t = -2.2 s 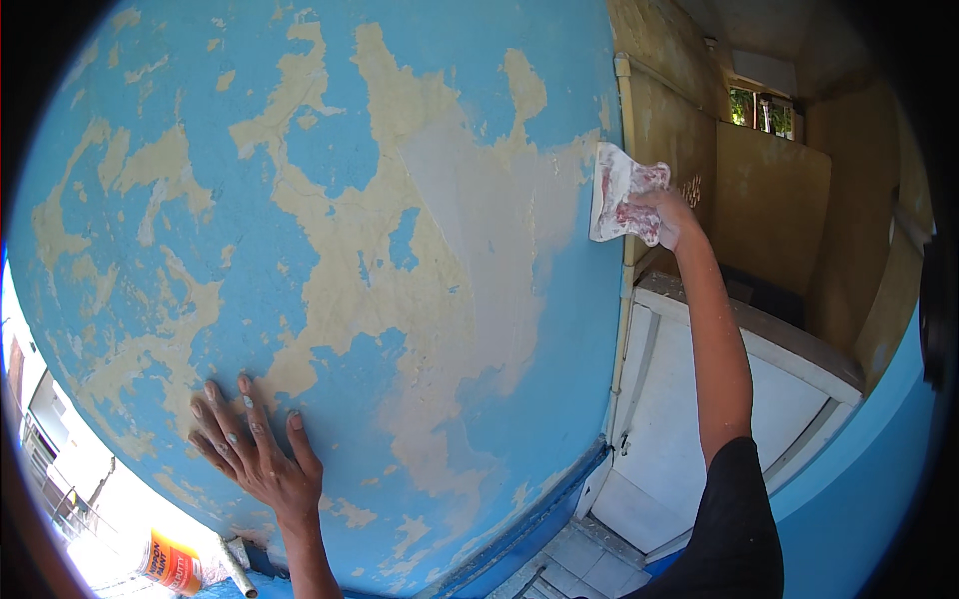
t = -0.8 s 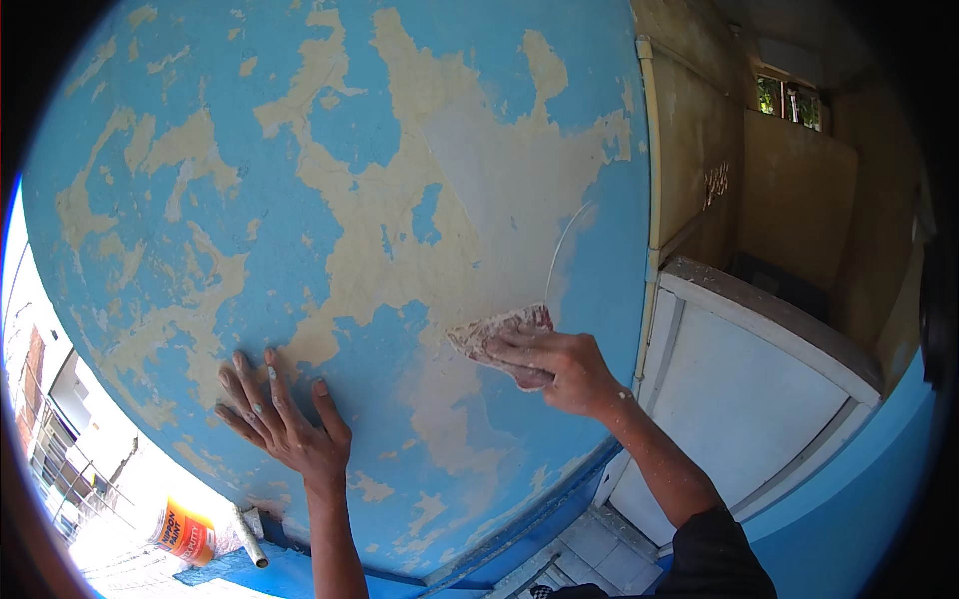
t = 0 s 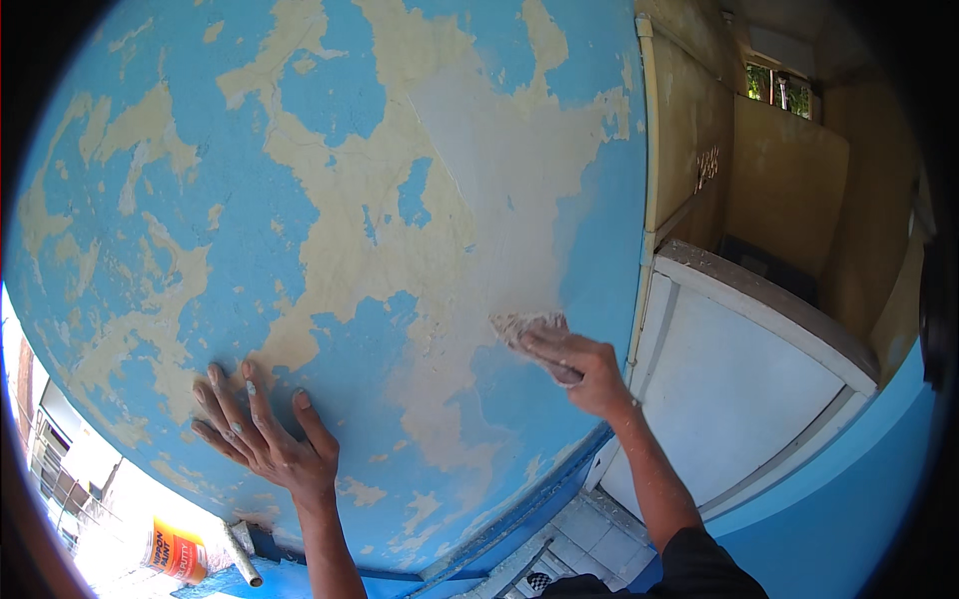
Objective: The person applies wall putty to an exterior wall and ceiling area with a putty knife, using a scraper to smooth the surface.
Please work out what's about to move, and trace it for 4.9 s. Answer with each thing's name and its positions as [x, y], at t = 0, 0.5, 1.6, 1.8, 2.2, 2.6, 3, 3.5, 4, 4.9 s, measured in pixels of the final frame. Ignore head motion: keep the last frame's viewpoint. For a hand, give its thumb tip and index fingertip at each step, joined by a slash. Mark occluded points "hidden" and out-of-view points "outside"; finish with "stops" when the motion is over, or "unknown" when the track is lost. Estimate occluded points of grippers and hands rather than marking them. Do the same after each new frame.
wide red plastic scraper: [536, 341] [556, 234] [424, 441] [642, 184] [480, 323] [588, 193] [476, 389] [504, 389] [424, 443] [461, 364]
left hand: [292, 392]/[249, 362] [300, 397]/[264, 365] [274, 451]/[237, 410] [279, 441]/[244, 402] [278, 444]/[243, 408] [290, 407]/[256, 371] [281, 408]/[245, 372] [283, 409]/[248, 373] [290, 410]/[256, 374] [294, 410]/[261, 375]
right hand: [556, 365]/[529, 338] [556, 283]/[547, 225] [458, 441]/[425, 403] [634, 215]/[631, 189] [514, 346]/[488, 306] [587, 237]/[580, 206] [500, 412]/[481, 367] [527, 403]/[502, 381] [466, 454]/[428, 426] [481, 399]/[453, 385]

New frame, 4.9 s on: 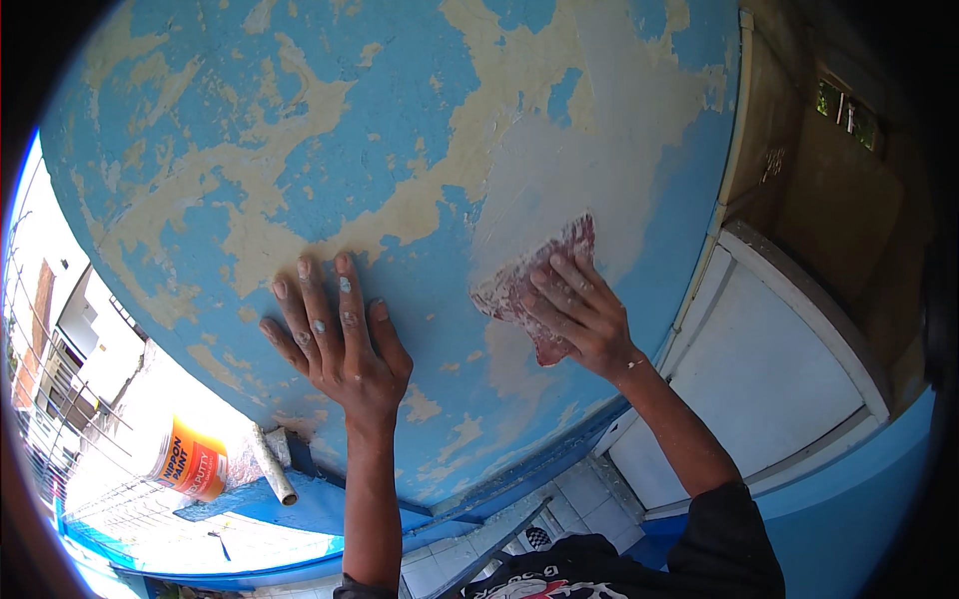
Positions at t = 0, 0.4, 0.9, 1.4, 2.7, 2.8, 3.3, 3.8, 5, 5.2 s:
wide red plastic scraper: [542, 285] [648, 274] [525, 386] [505, 411] [705, 225] [694, 212] [476, 385] [619, 89] [574, 369] [539, 339]
right hand: [553, 324]/[534, 303] [631, 310]/[632, 276] [542, 395]/[530, 364] [534, 420]/[515, 393] [695, 246]/[698, 235] [688, 232]/[690, 221] [507, 408]/[476, 377] [655, 132]/[622, 86] [561, 395]/[555, 366] [556, 362]/[539, 350]

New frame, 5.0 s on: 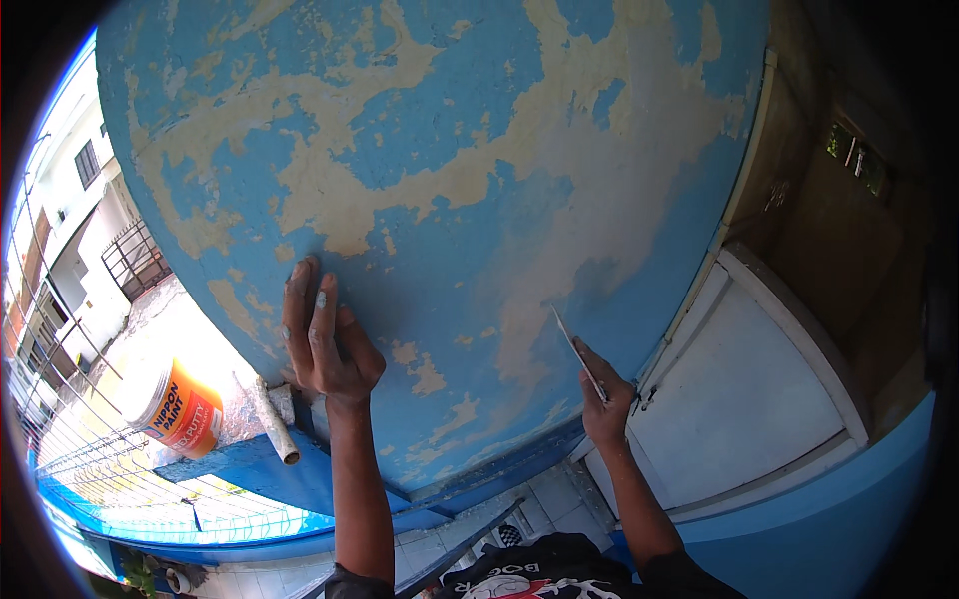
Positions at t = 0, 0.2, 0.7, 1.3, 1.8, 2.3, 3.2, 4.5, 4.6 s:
wide red plastic scraper: [581, 359] [553, 327] [643, 300] [501, 395] [535, 367] [537, 339] [530, 363] [538, 294] [524, 309]
right hand: [566, 383]/[564, 355] [566, 351]/[552, 336] [640, 328]/[640, 303] [518, 421]/[497, 396] [545, 391]/[529, 377] [537, 370]/[539, 338] [521, 399]/[511, 361] [548, 332]/[535, 291] [530, 351]/[515, 311]

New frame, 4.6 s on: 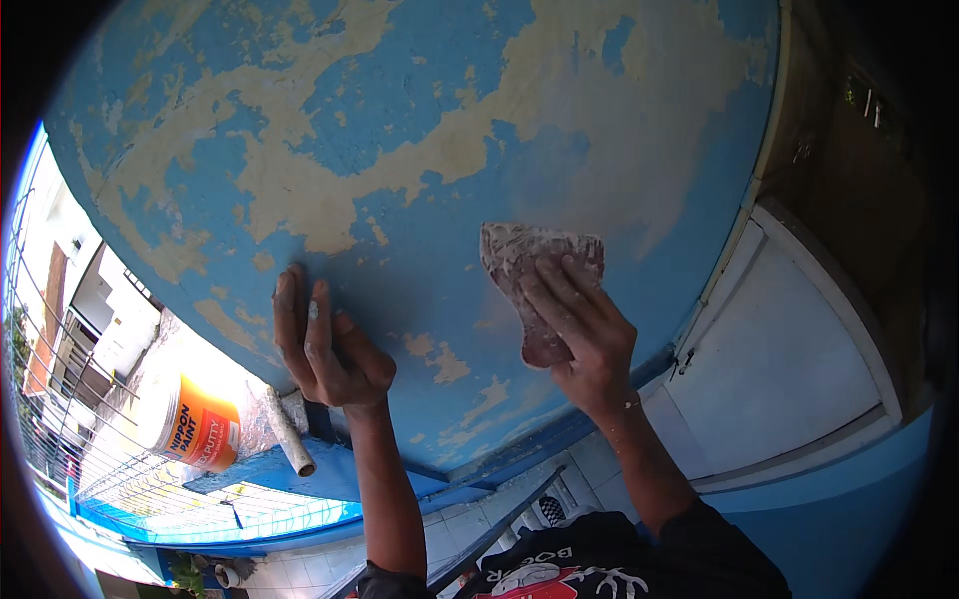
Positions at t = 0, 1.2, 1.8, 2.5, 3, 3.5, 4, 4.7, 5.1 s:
wide red plastic scraper: [541, 282] [555, 388] [574, 375] [517, 339] [578, 287] [761, 35] [731, 82] [749, 129] [737, 57]
left hand: [328, 317]/[312, 282] [324, 312]/[313, 274] [322, 311]/[313, 273] [321, 314]/[311, 280] [330, 322]/[321, 289] [345, 330]/[333, 295] [343, 338]/[325, 306] [332, 348]/[315, 316] [342, 346]/[325, 317]
right hand: [551, 326]/[530, 286] [560, 417]/[542, 399] [585, 390]/[574, 369] [546, 356]/[538, 315] [592, 315]/[590, 281] [772, 71]/[768, 36] [744, 114]/[735, 83] [761, 150]/[759, 137] [754, 89]/[745, 68]

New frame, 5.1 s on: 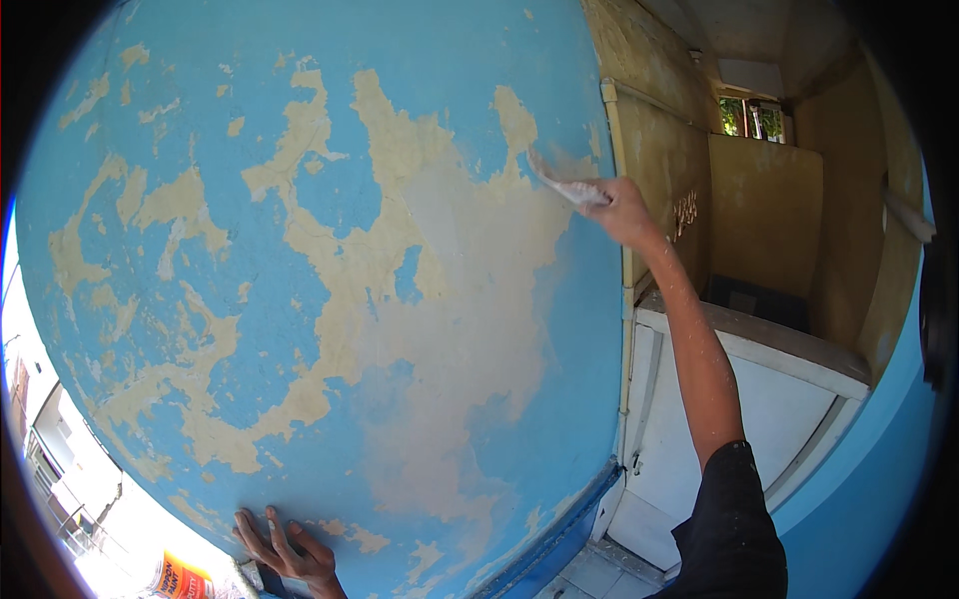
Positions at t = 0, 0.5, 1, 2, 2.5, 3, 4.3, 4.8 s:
wide red plastic scraper: [569, 186] [578, 156] [574, 177] [574, 243] [547, 457] [522, 554] outside outside
orange and white putty tub: [183, 580] [183, 580] [183, 580] [183, 580] [183, 580] [183, 580] outside hidden
left hand: [281, 530]/[263, 509] [282, 533]/[266, 511] [302, 509]/[261, 490] [302, 512]/[262, 493] [305, 529]/[275, 510] outside outside unknown
right hand: [591, 211]/[580, 192] [600, 180]/[590, 163] [591, 206]/[581, 184] [584, 266]/[577, 246] [555, 459]/[548, 442] [529, 565]/[521, 554] outside/[463, 588] outside

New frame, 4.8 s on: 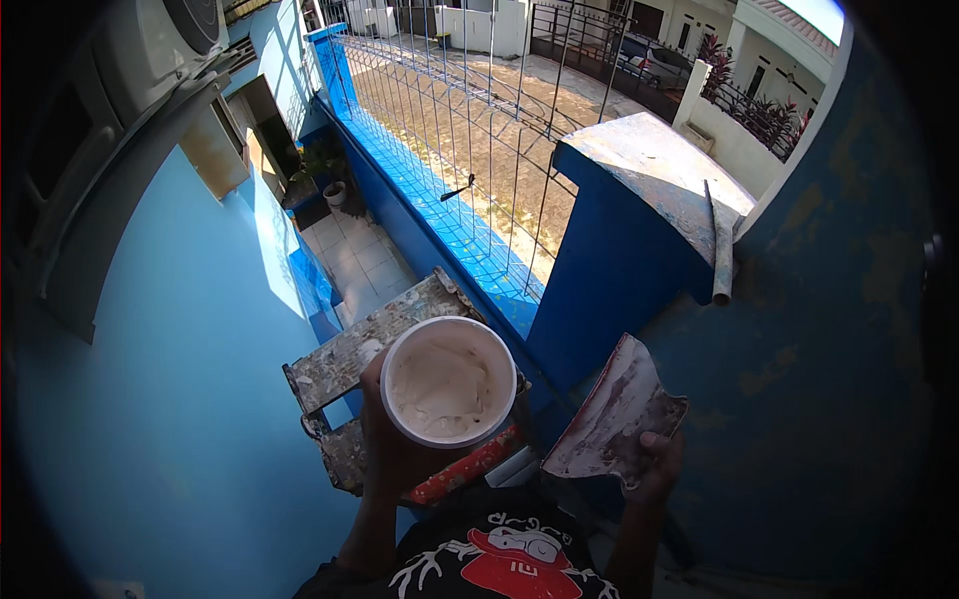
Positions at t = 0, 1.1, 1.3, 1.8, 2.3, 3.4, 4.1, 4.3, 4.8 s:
wide red plastic scraper: [617, 416] [341, 225] [300, 243] [345, 276] [358, 276] [363, 272] [366, 272] [362, 273] [354, 275]
orange and white putty tub: [448, 382] [401, 401] stops
narrow metal putty knife: [719, 243] [719, 243] [728, 244] [741, 246] [622, 313] [470, 408] [472, 400] [484, 393] [459, 394]
left hand: [490, 403]/[399, 310] [326, 284]/[362, 284] [260, 277]/[294, 262] [317, 313]/[376, 303] [337, 315]/[380, 301] [335, 313]/[386, 294] [341, 319]/[387, 300] [337, 319]/[383, 299] [335, 317]/[379, 299]
right hand: [645, 435]/[645, 400] [392, 245]/[395, 259] [608, 214]/[631, 170] [738, 255]/[750, 223] [703, 367]/[671, 314] [483, 390]/[460, 377] [504, 389]/[482, 371] [521, 387]/[498, 365] [459, 374]/[419, 371]

